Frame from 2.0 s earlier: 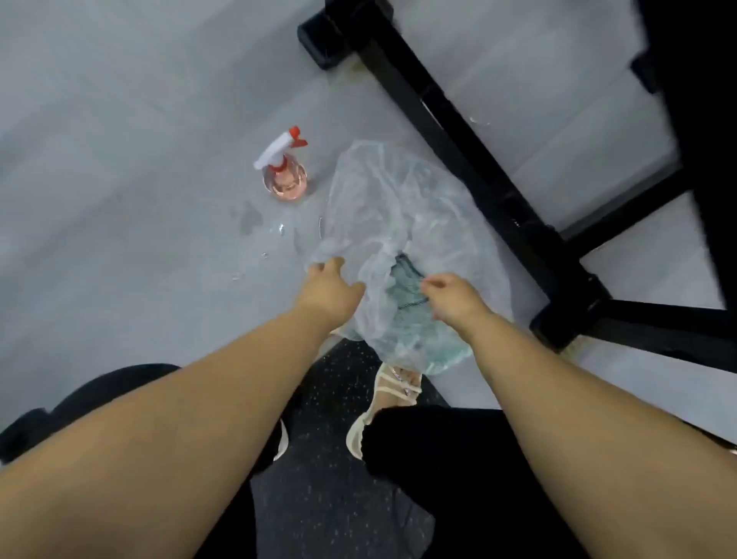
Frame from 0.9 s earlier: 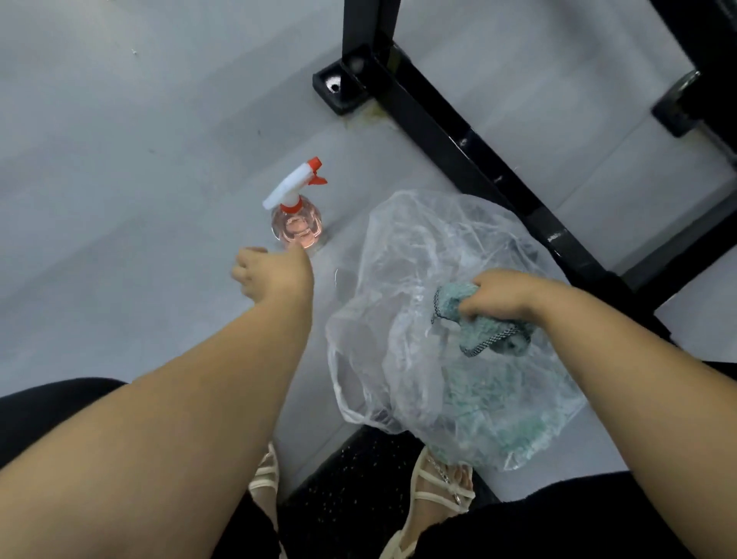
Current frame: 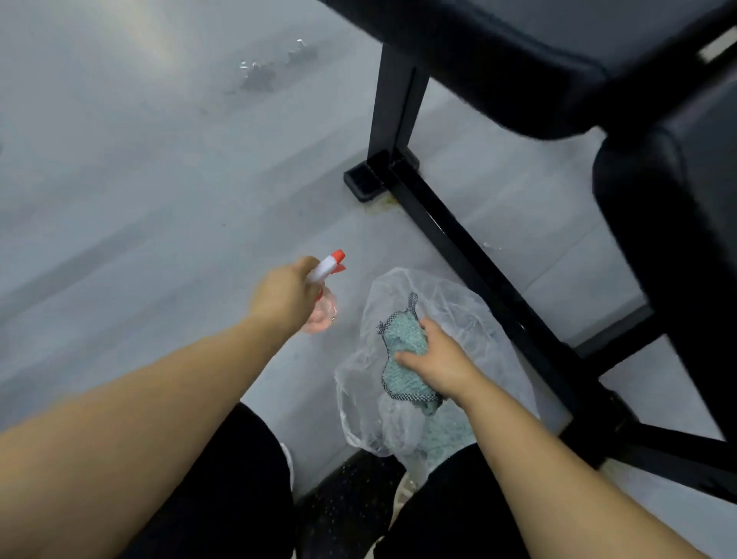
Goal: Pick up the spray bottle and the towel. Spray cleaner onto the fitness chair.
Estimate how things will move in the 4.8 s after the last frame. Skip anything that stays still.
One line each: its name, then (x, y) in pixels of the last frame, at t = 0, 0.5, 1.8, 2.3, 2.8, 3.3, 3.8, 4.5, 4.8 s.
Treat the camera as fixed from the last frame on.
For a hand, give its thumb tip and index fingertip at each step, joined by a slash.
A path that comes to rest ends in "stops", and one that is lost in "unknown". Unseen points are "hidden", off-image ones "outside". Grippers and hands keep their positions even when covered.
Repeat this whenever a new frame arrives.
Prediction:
pink spray bottle with white and red trigger: (320, 297) hidden outside outside outside outside outside outside outside
light green mesh towel: (407, 357) hidden outside outside outside stops

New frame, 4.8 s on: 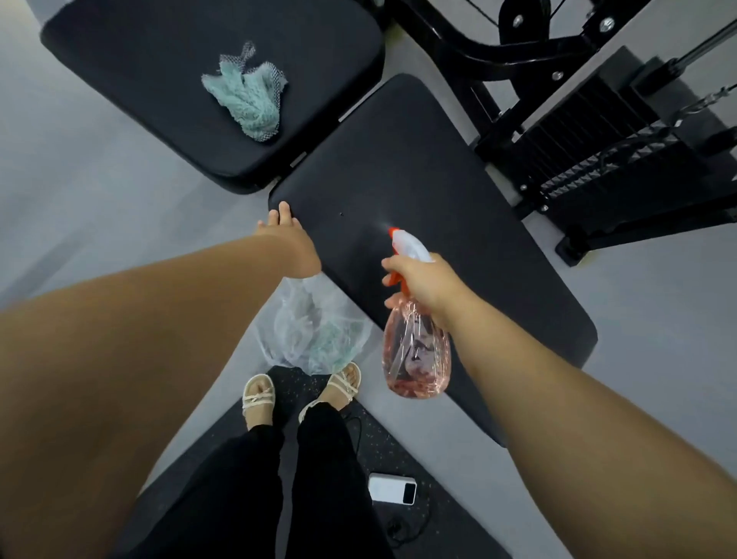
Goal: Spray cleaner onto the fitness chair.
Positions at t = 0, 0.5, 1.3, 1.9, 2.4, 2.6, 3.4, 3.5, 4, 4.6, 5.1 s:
pink spray bottle with white and red trigger: (416, 330) (438, 405) (470, 376) (537, 333) (547, 412) (528, 446) (568, 442) (580, 438) (584, 494) (548, 495) (515, 359)
left hand: (297, 259)/(288, 213) (301, 266)/(293, 214) (355, 290)/(342, 239) (403, 279)/(365, 251) (402, 331)/(382, 296) (409, 343)/(393, 314) (456, 340)/(439, 309) (460, 340)/(443, 309) (463, 353)/(446, 319) (429, 345)/(417, 312) (366, 285)/(344, 257)
right hand: (385, 258)/(389, 237) (420, 330)/(425, 312) (475, 309)/(479, 301) (519, 272)/(516, 250) (521, 356)/(514, 331) (496, 389)/(491, 380) (581, 382)/(576, 385) (589, 379)/(583, 381) (585, 429)/(586, 434) (516, 432)/(513, 434) (487, 302)/(478, 290)

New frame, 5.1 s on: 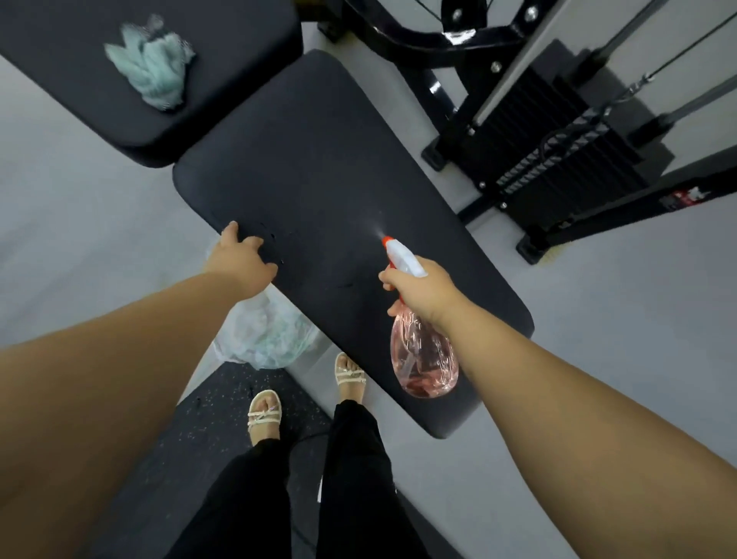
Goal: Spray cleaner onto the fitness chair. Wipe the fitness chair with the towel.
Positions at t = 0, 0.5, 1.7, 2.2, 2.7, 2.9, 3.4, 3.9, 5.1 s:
pink spray bottle with white and red trigger: (420, 334) (375, 239) (283, 96) (214, 26) stops
light green mesh towel: (152, 63) (152, 63) (148, 73) (105, 111) (142, 119) (204, 153) (278, 175) (256, 227) (299, 218)
left hand: (271, 258)/(255, 232) (240, 231)/(225, 210) (122, 78)/(122, 62) (77, 109)/(68, 90) (122, 128)/(117, 100) (176, 156)/(176, 148) (264, 190)/(259, 183) (202, 136)/(203, 149) (263, 199)/(268, 198)
right hand: (381, 271)/(381, 262) (310, 180)/(318, 186) outside/(255, 38) outside (173, 58)/(200, 77) (197, 136)/(200, 149) (245, 162)/(259, 155) (263, 176)/(307, 164) (305, 201)/(290, 176)

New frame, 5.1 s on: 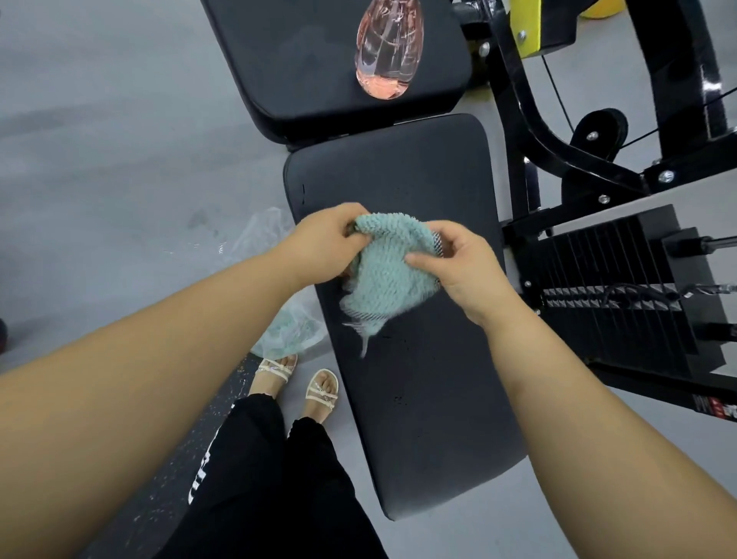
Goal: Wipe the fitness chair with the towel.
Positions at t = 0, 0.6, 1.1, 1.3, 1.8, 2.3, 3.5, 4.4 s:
light green mesh towel: (389, 267) (379, 232) (371, 174) (355, 188) (337, 166) (340, 164) (460, 184) (428, 154)
left hand: (367, 235)/(374, 237) (318, 210)/(282, 171) (305, 217)/(275, 161) (306, 217)/(276, 161) (305, 217)/(276, 160) (305, 217)/(276, 160) (342, 195)/(350, 160) (381, 243)/(353, 159)
right hand: (407, 259)/(408, 232) (357, 254)/(352, 225) (349, 187)/(365, 153) (373, 199)/(350, 169) (351, 164)/(336, 152) (312, 177)/(318, 155) (449, 204)/(453, 177) (427, 177)/(421, 154)

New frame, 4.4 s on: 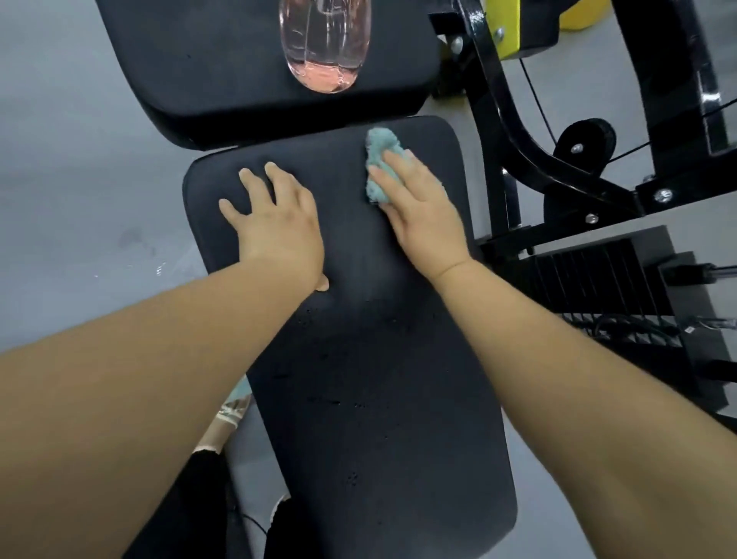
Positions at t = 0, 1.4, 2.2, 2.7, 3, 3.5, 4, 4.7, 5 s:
light green mesh towel: (386, 165) (373, 252) (393, 288) (416, 300) (372, 354) (378, 317) (342, 261) (368, 188) (321, 168)
left hand: (327, 279)/(285, 171) (321, 282)/(287, 169) (231, 327)/(247, 287) (260, 341)/(237, 289) (306, 351)/(300, 304) (298, 360)/(305, 300) (279, 334)/(297, 313) (244, 257)/(205, 199) (247, 259)/(199, 191)
right hand: (384, 195)/(377, 165) (368, 282)/(354, 255) (347, 289)/(370, 263) (387, 307)/(402, 283) (376, 373)/(351, 356) (379, 342)/(360, 316) (305, 286)/(305, 254) (354, 218)/(346, 191) (285, 184)/(295, 153)

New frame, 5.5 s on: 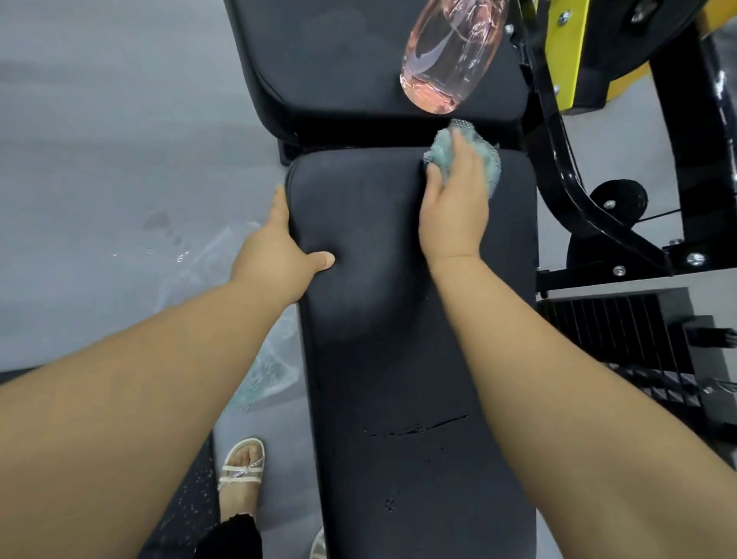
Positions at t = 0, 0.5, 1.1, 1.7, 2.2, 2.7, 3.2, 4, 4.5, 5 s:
light green mesh towel: (463, 161) (407, 136) (422, 141) (488, 146) (517, 150) (528, 263) (527, 311) (489, 377) (381, 304) (344, 256)
left hand: (328, 256)/(285, 181) (328, 256)/(282, 180) (326, 253)/(280, 181) (463, 279)/(447, 197) (439, 285)/(439, 193) (437, 286)/(437, 193) (439, 288)/(438, 194) (346, 372)/(287, 341) (340, 366)/(314, 338) (336, 363)/(301, 330)
right hand: (435, 163)/(452, 133) (406, 133)/(410, 120) (416, 130)/(425, 129) (485, 151)/(486, 139) (518, 154)/(514, 143) (513, 260)/(534, 230) (522, 303)/(520, 291) (462, 401)/(463, 362) (373, 338)/(354, 306) (336, 294)/(317, 249)

